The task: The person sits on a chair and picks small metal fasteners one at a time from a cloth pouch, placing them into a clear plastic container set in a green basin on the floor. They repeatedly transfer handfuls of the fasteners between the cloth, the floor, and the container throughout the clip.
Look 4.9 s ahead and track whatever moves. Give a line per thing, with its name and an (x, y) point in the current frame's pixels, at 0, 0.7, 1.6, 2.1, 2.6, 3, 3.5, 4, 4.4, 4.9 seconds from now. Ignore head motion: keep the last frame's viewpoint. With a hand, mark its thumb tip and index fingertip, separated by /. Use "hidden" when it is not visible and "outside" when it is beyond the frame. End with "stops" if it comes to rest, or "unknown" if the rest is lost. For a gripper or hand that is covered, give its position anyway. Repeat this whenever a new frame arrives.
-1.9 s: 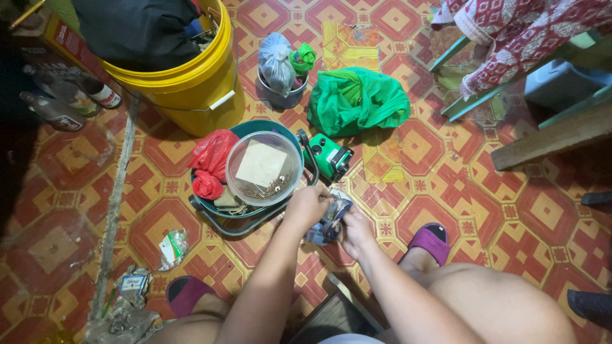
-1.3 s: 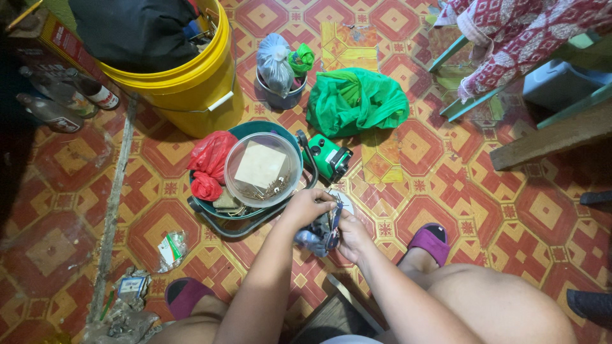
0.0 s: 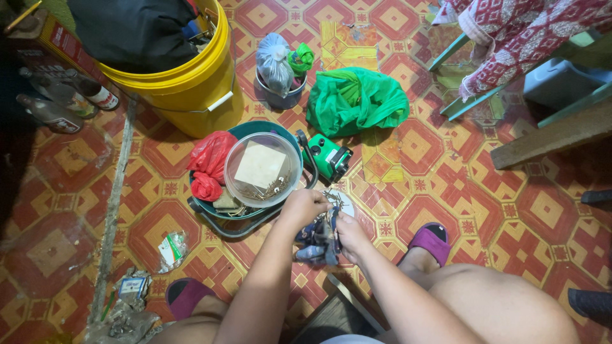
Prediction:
dark blue patterned cloth pouch: (318, 239) (322, 237) (317, 239) (316, 248) (310, 262) (311, 262) (307, 259) (309, 259) (313, 239) (320, 237)
left hand: (331, 208)/(326, 203) (333, 204)/(328, 202) (327, 205)/(321, 208) (316, 224)/(322, 220) (316, 211)/(314, 207) (324, 203)/(318, 188) (255, 180)/(256, 178) (255, 185)/(253, 187) (310, 199)/(307, 193) (328, 214)/(327, 207)
right hand: (328, 216)/(322, 216) (331, 220)/(323, 212) (329, 221)/(322, 219) (321, 235)/(312, 231) (307, 269)/(309, 279) (310, 268)/(309, 274) (307, 267)/(301, 272) (305, 259)/(299, 260) (324, 220)/(317, 215) (332, 217)/(325, 219)

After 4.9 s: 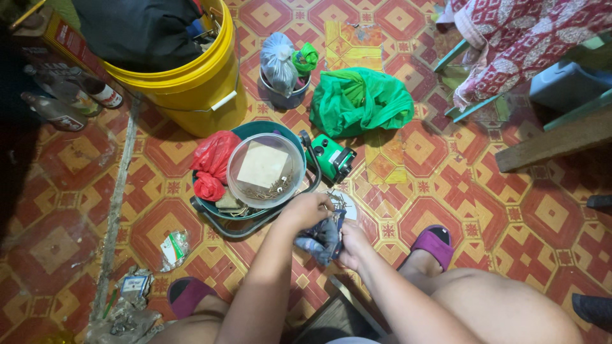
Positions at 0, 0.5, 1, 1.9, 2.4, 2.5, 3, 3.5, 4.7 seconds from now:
dark blue patterned cloth pouch: (321, 238) (318, 238) (313, 259) (308, 267) (307, 266) (306, 265) (313, 241) stops
left hand: (329, 215)/(329, 208) (328, 213)/(328, 209) (317, 233)/(316, 230) (251, 186)/(252, 190) (251, 182)/(253, 187) (253, 178)/(254, 181) (298, 201)/(294, 195) (318, 214)/(316, 210) (315, 218)/(328, 213)
right hand: (333, 218)/(326, 219) (330, 227)/(322, 218) (317, 246)/(310, 250) (305, 271)/(299, 276) (298, 265)/(294, 268) (304, 257)/(298, 261) (323, 225)/(315, 219) (334, 219)/(329, 215) (330, 221)/(325, 219)

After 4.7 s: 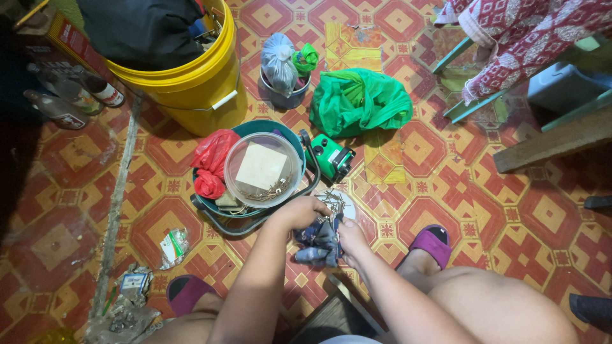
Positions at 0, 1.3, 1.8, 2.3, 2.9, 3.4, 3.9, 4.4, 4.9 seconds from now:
dark blue patterned cloth pouch: (318, 241) (321, 247) (315, 257) (311, 271) (310, 266) (309, 265) (309, 265) (314, 247) (314, 235)
left hand: (316, 218)/(330, 213) (325, 220)/(330, 214) (317, 226)/(318, 226) (327, 209)/(328, 209) (270, 188)/(272, 188) (266, 184)/(270, 179) (270, 184)/(269, 177) (297, 196)/(297, 191) (316, 211)/(324, 205)
right hand: (332, 222)/(327, 220) (329, 223)/(324, 224) (319, 243)/(312, 250) (309, 269)/(308, 272) (308, 268)/(301, 271) (309, 267)/(301, 269) (309, 266)/(302, 269) (322, 228)/(315, 222) (323, 226)/(318, 217)

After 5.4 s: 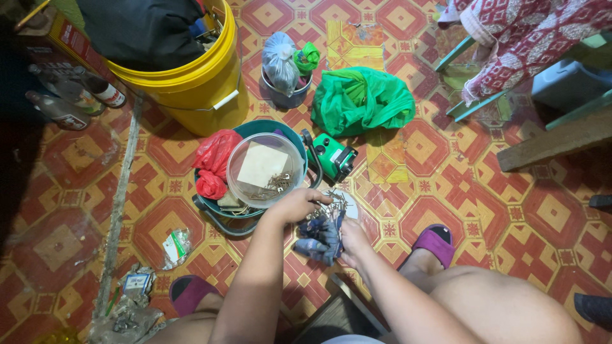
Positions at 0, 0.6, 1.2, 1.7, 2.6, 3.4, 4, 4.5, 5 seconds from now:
dark blue patterned cloth pouch: (320, 236) (322, 238) (322, 239) (322, 235) (323, 240) (310, 264) (310, 265) (311, 265) (318, 253)
left hand: (319, 211)/(330, 201) (316, 216)/(334, 209) (316, 213)/(334, 204) (314, 214)/(336, 208) (316, 207)/(331, 200) (321, 207)/(315, 206) (293, 179)/(298, 172) (263, 185)/(263, 186) (264, 186)/(265, 185)
right hand: (336, 215)/(327, 220) (333, 210)/(328, 213) (334, 218)/(330, 215) (338, 213)/(329, 214) (338, 215)/(331, 217) (309, 267)/(303, 267) (310, 264)/(300, 261) (312, 260)/(301, 260) (326, 233)/(320, 229)

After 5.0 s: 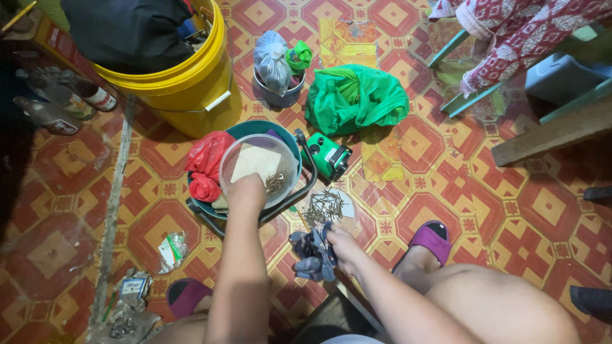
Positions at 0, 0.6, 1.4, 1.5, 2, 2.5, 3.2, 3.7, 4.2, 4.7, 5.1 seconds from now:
dark blue patterned cloth pouch: (314, 252) (318, 232) (318, 232) (317, 232) (317, 232) (319, 231) (315, 234) (318, 236) (318, 238) (319, 234) (317, 230)
left hand: (259, 188)/(259, 186) (314, 221)/(316, 209) (331, 201)/(330, 199) (327, 196)/(328, 193) (317, 211)/(318, 205) (318, 206)/(317, 206) (323, 210)/(324, 206) (313, 211)/(327, 206) (310, 213)/(330, 205) stops
right hand: (322, 232)/(315, 229) (328, 216)/(324, 212) (330, 216)/(325, 210) (329, 218)/(324, 211) (331, 217)/(325, 211) (336, 214)/(331, 209) (324, 225)/(320, 214) (328, 217)/(323, 212) (331, 216)/(326, 215) (331, 215)/(324, 212) (328, 222)/(323, 209)

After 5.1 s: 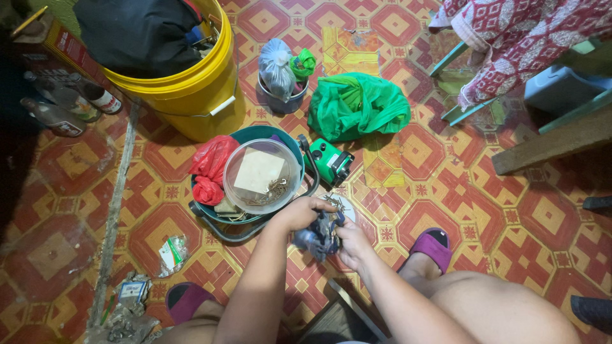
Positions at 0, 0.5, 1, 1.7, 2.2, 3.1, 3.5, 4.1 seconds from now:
dark blue patterned cloth pouch: (320, 235) (320, 237) (321, 236) (321, 238) (314, 249) (308, 270) (309, 268) (311, 266)
left hand: (312, 220)/(337, 211) (314, 219)/(335, 209) (312, 219)/(335, 209) (328, 218)/(332, 209) (322, 222)/(321, 219) (321, 201)/(318, 190) (255, 191)/(254, 193) (252, 199)/(251, 203)
right hand: (332, 227)/(327, 214) (332, 223)/(330, 217) (335, 221)/(329, 215) (333, 221)/(328, 216) (322, 237)/(317, 233) (315, 270)/(306, 269) (311, 265)/(296, 264) (314, 255)/(305, 252)

